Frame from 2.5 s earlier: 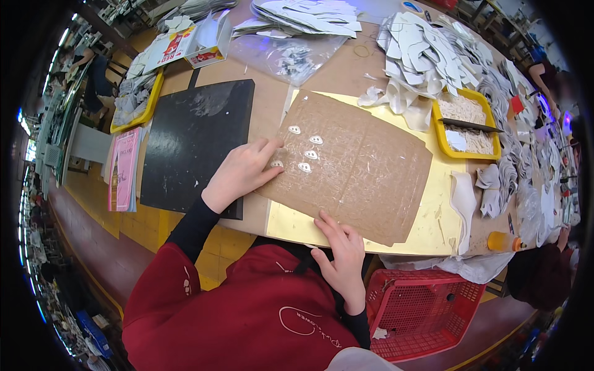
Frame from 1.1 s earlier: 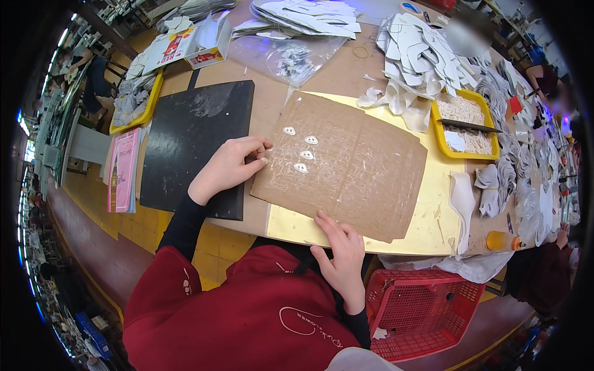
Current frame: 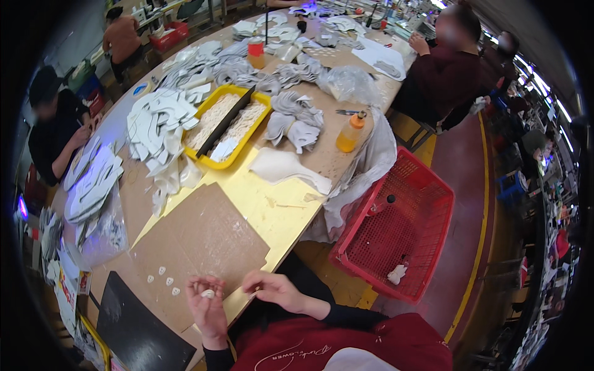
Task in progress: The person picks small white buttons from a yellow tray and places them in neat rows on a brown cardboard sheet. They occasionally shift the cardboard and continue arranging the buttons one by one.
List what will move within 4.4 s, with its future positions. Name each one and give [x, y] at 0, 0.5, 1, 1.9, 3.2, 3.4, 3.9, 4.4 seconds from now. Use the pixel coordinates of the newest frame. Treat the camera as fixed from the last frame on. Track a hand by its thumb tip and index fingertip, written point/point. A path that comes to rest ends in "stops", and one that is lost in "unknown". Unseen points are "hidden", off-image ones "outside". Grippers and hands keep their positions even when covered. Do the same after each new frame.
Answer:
small white button: [208, 293] [276, 249] hidden hidden hidden hidden [297, 217] [304, 233]
small white button: hidden [415, 158] [381, 93] hidden hidden hidden hidden hidden
left hand: [207, 300]/[195, 276] [278, 254]/[266, 235] [301, 245]/[292, 230] [300, 249]/[292, 236] [298, 248]/[292, 238] [296, 241]/[292, 231] [303, 237]/[291, 216] [304, 237]/[290, 213]
right hand: [256, 298]/[243, 288] [423, 155]/[426, 149] [382, 89]/[383, 89] [369, 82]/[371, 84] [385, 75]/[389, 70] [405, 73]/[408, 72] [307, 225]/[301, 216] [309, 240]/[304, 224]

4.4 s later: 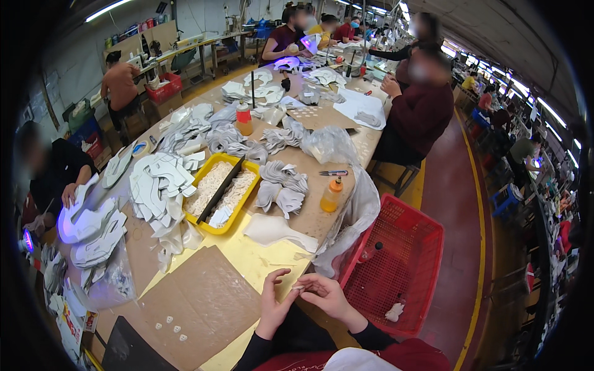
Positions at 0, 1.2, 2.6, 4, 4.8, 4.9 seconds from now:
left hand: [298, 291]/[284, 270] [310, 293]/[300, 275] [310, 288]/[302, 267] [170, 356]/[154, 346] [184, 349]/[171, 335] [184, 351]/[172, 336]
right hand: [303, 293]/[298, 280] [390, 167]/[389, 163] [362, 129]/[362, 122] [271, 291]/[264, 271] [227, 310]/[215, 298] [220, 326]/[208, 316]

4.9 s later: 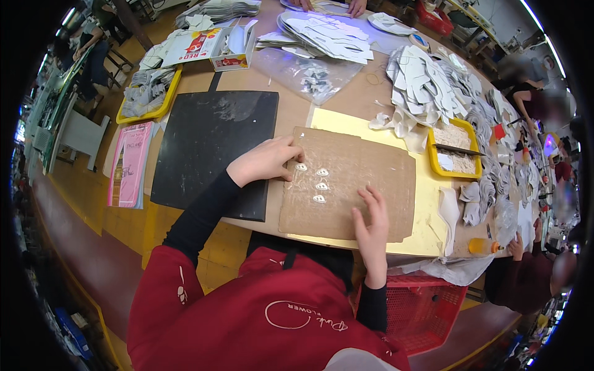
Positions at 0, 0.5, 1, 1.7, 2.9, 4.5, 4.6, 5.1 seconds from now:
small white button: [302, 167] [302, 167] [300, 167] [298, 170] [244, 138] stops
left hand: [291, 180]/[299, 160] [294, 180]/[301, 163] [292, 180]/[301, 163] [291, 180]/[307, 157] [237, 131]/[227, 130] [308, 196]/[316, 181] [307, 196]/[315, 181] [311, 195]/[318, 176]
right hand: [357, 209]/[361, 193] [338, 212]/[343, 198] [341, 227]/[345, 216] [330, 223]/[335, 204] [360, 200]/[360, 187] [333, 199]/[341, 178] stops

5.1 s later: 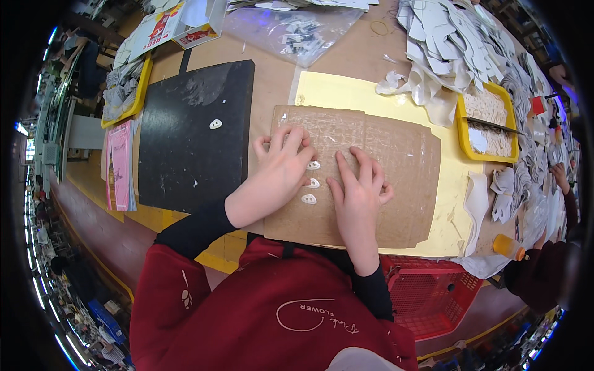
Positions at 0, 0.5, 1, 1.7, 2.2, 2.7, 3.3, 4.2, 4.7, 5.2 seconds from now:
brown cardboard sheet: [352, 177] [352, 177] [352, 177] [352, 177] [352, 177] [352, 177] [352, 177] [352, 177] [362, 169] [364, 173]
small white button: [314, 166] [316, 166] [271, 154] [218, 141] stops
small white button: [309, 199] [309, 199] [309, 199] [309, 199] [309, 199] [324, 199] [323, 199] [218, 164] stops
left hand: [304, 182]/[311, 159] [306, 182]/[313, 167] [308, 172]/[322, 159] [208, 149]/[211, 145] [207, 146]/[210, 134] [321, 203]/[325, 180] [321, 203]/[318, 189] [216, 170]/[211, 167] [211, 166]/[211, 165] [287, 200]/[289, 182]
right hand: [331, 183]/[340, 157] [331, 182]/[340, 156] [332, 181]/[341, 156] [338, 182]/[343, 152] [350, 182]/[352, 158] [332, 237]/[338, 209] [328, 237]/[334, 218] [331, 239]/[338, 215] [334, 239]/[341, 214] [331, 233]/[341, 211]

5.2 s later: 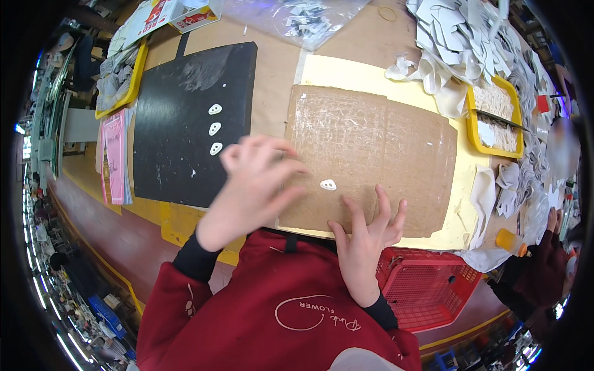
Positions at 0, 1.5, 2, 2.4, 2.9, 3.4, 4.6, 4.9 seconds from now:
small white button: hidden hidden [504, 121] [491, 137] [427, 144] [321, 158] [306, 91] [298, 93]
left hand: [289, 191]/[291, 171] [305, 198]/[322, 170] [315, 201]/[320, 182] [324, 191]/[328, 173] [276, 158]/[277, 140] [287, 172]/[289, 158] [309, 186]/[312, 173] [320, 194]/[321, 175]
right hand: [335, 225]/[346, 201] [491, 129]/[495, 127] [500, 124]/[499, 118] [483, 146]/[491, 127] [427, 150]/[428, 136] [331, 158]/[326, 151] [324, 96]/[315, 88] [358, 165]/[354, 145]

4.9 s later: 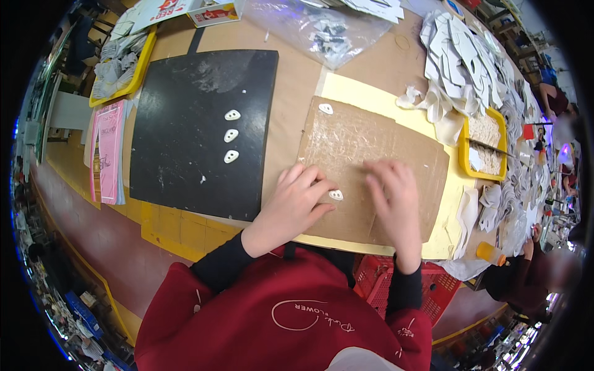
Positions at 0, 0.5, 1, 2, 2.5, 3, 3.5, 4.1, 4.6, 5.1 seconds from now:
small white button: [336, 195] [335, 195] [329, 188] [315, 171] [202, 130] [216, 130] [234, 130] [283, 149] [290, 151] [309, 156]
left hand: [330, 207]/[332, 189] [328, 201]/[329, 190] [326, 205]/[328, 200] [302, 169]/[300, 167] [199, 129]/[195, 130] [170, 124]/[165, 125] [222, 140]/[221, 131] [270, 161]/[273, 150] [277, 164]/[280, 154] [294, 170]/[298, 159]
right hand: [368, 182]/[367, 165] [339, 231]/[347, 203] [336, 231]/[344, 205] [338, 230]/[344, 206] [339, 231]/[345, 206] [333, 231]/[344, 206] [430, 205]/[446, 191] [476, 155]/[482, 154] [481, 154]/[482, 155] [510, 157]/[505, 155]

